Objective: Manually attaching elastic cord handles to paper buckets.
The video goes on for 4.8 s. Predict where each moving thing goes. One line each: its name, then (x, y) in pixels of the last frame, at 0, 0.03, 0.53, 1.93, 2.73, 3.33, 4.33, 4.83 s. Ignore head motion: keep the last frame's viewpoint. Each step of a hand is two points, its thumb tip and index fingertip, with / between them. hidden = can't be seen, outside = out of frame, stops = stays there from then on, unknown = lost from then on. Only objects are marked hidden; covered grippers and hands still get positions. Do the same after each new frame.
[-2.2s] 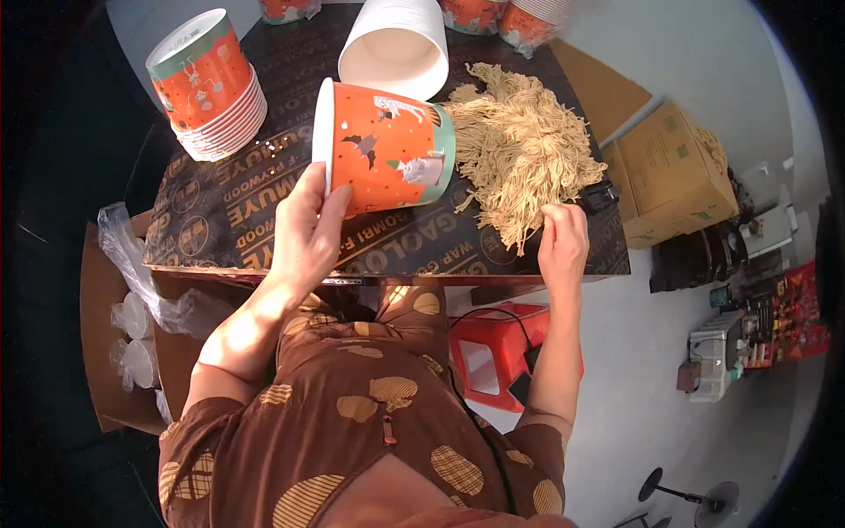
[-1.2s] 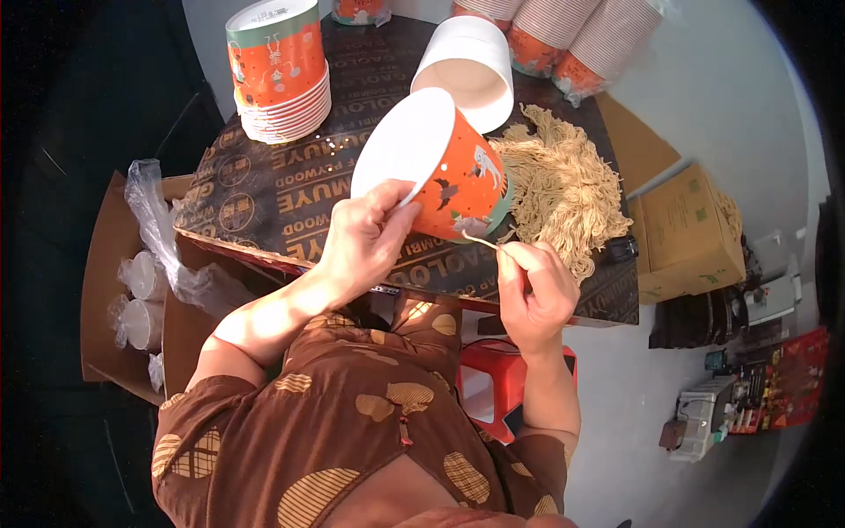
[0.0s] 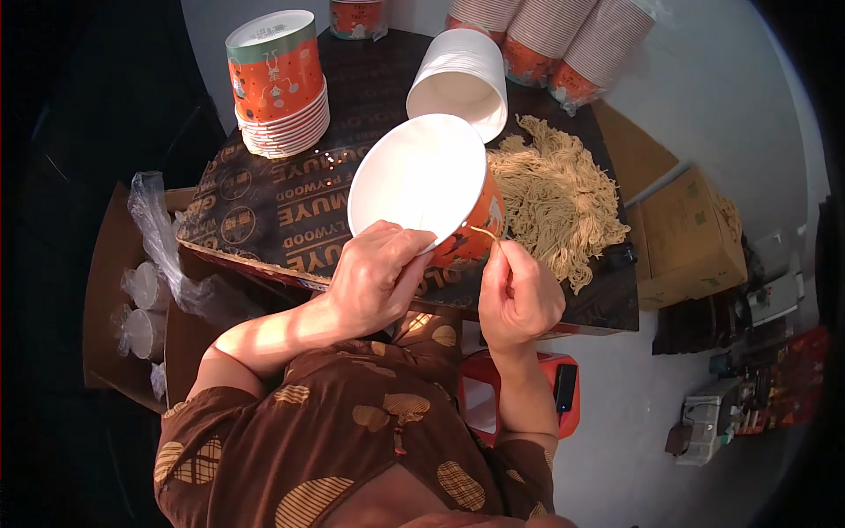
orange printed paper bucket: (426, 187) (426, 188) (427, 187) (413, 223) (438, 224) (413, 218) (418, 192) (422, 190)
beige elastic cord: (492, 236) (492, 236) (479, 237) (474, 274) (499, 296) (495, 298) (503, 247) (505, 247)
left hand: (421, 254)/(432, 241) (421, 254)/(432, 241) (426, 257)/(437, 243) (421, 302)/(433, 286) (417, 312)/(427, 286) (441, 287)/(436, 284) (431, 254)/(424, 255) (447, 249)/(443, 258)
right hand: (493, 244)/(503, 240) (493, 244)/(503, 241) (477, 248)/(490, 239) (481, 285)/(484, 278) (468, 287)/(463, 310) (458, 287)/(447, 309) (461, 239)/(467, 251) (464, 244)/(470, 256)

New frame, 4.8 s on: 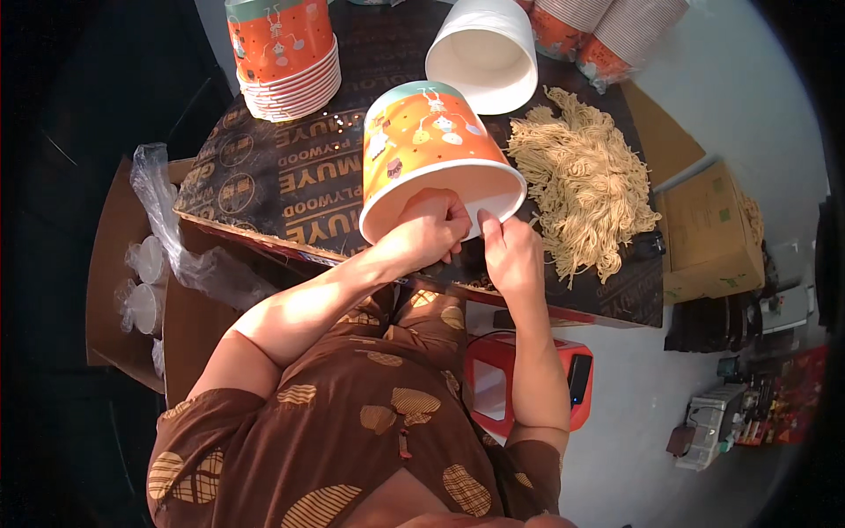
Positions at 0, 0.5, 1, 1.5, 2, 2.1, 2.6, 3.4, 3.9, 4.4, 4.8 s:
beige elastic cord: (528, 224) (478, 236) (461, 266) (461, 244) (461, 254) (460, 255) (457, 254) (444, 266) (445, 263) (439, 262) (435, 264)
left hand: (465, 224)/(460, 233) (462, 232)/(461, 234) (461, 219)/(461, 233) (456, 216)/(466, 215) (459, 220)/(465, 218) (456, 221)/(465, 224) unknown
right hand: (483, 219)/(490, 232) (486, 236)/(488, 238) (468, 274)/(470, 267) (473, 239)/(478, 228) (472, 241)/(477, 243) (475, 243)/(476, 245) (468, 251)/(472, 252) (477, 259)/(481, 249) (469, 228)/(478, 225) (469, 227)/(469, 212) (464, 229)/(462, 210)

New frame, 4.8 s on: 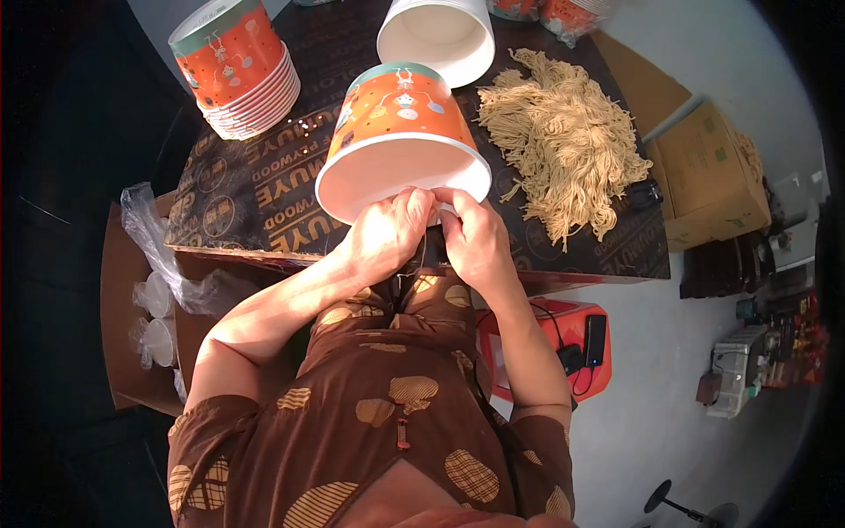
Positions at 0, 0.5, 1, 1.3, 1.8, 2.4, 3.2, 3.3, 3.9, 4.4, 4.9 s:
orange printed paper bucket: (403, 140) (404, 144) (415, 155) (422, 156) (430, 146) (441, 144) stops
beige elastic cord: (424, 248) (423, 249) (447, 240) (448, 238) (444, 258) (449, 253) (460, 262) (477, 258) (467, 236) (461, 231) (460, 231)
left hand: (425, 214)/(422, 205) (423, 204)/(423, 204) (432, 214)/(426, 212) (436, 217)/(432, 214) (440, 206)/(435, 207) (460, 211)/(450, 222) (456, 207)/(447, 218) (454, 209)/(445, 219) (445, 214)/(447, 219) stops
right hand: (447, 209)/(442, 190) (450, 226)/(452, 222) (463, 243)/(456, 230) (468, 241)/(459, 231) (475, 242)/(476, 242) (474, 243)/(471, 237) (482, 231)/(488, 212) (496, 227)/(498, 212) (473, 243)/(481, 227) (468, 230)/(476, 226) (468, 240)/(473, 226)

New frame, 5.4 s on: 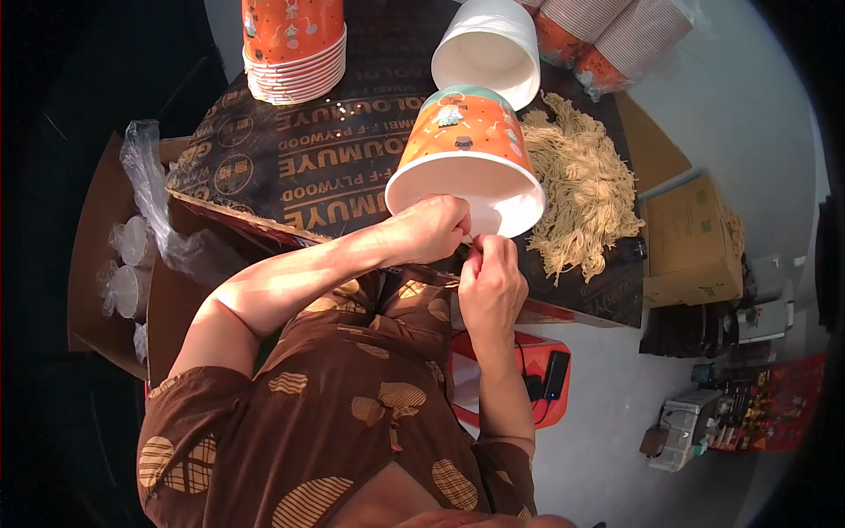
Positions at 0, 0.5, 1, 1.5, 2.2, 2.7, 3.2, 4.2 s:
right hand: (475, 253)/(483, 245) (466, 257)/(475, 246) (474, 245)/(483, 237) (466, 259)/(475, 241) (463, 244)/(467, 242) stops

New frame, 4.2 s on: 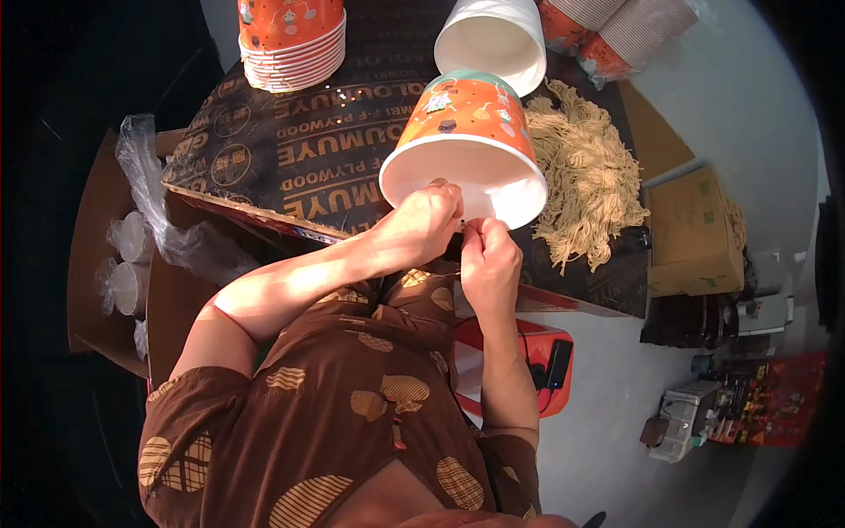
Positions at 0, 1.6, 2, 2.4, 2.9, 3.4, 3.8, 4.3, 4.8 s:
orange printed paper bucket: (463, 149) (454, 147) (490, 156) (460, 156) (505, 166) (489, 176) (489, 172) (464, 165) (479, 152)
beige elastic cord: (462, 227) (454, 251) (449, 211) (422, 271) (532, 274) hidden hidden hidden hidden
left hand: (449, 222)/(451, 218) (448, 216)/(443, 207) (532, 276)/(587, 258) (497, 177)/(512, 139) (456, 175)/(500, 148) (461, 190)/(503, 158) (481, 182)/(517, 151) (467, 226)/(472, 216) (457, 225)/(463, 214)
right hand: (470, 227)/(471, 228) (452, 264)/(457, 264) (442, 277)/(452, 268) (461, 273)/(471, 258) (464, 236)/(471, 232) (484, 254)/(479, 237) (519, 240)/(503, 220) (510, 224)/(499, 215) (482, 228)/(475, 219)

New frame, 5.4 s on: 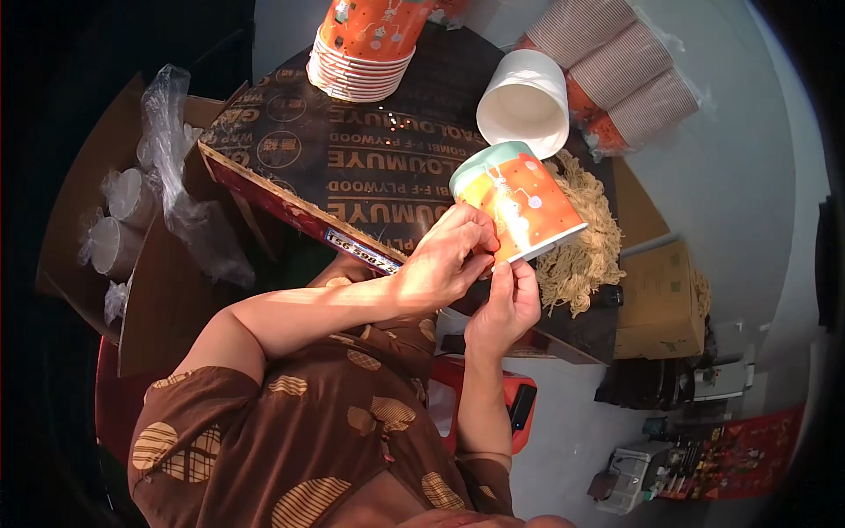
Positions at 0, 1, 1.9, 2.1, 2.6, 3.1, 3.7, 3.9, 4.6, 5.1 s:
orange printed paper bucket: (515, 202) (517, 204) (512, 205) (514, 206) (532, 216) (518, 232) (512, 174) (491, 169) (442, 212) (419, 209)
beige elastic cord: hidden hidden (534, 281) (487, 317) (501, 313) (470, 311) (466, 268) (431, 216) (388, 280) (370, 290)
left hand: (482, 262)/(487, 246) (485, 263)/(489, 250) (400, 108)/(393, 112) (422, 108)/(403, 108) (537, 240)/(515, 181) (484, 210)/(467, 173) (465, 206)/(467, 224) (454, 222)/(463, 254) (405, 260)/(413, 290) (383, 257)/(390, 284)
right hand: (503, 262)/(502, 252) (493, 265)/(492, 266) (493, 272)/(490, 267) (523, 281)/(523, 272) (532, 263)/(529, 262) (507, 286)/(500, 280) (454, 304)/(457, 297) (452, 308)/(444, 303) (523, 307)/(526, 294) (526, 303)/(529, 285)

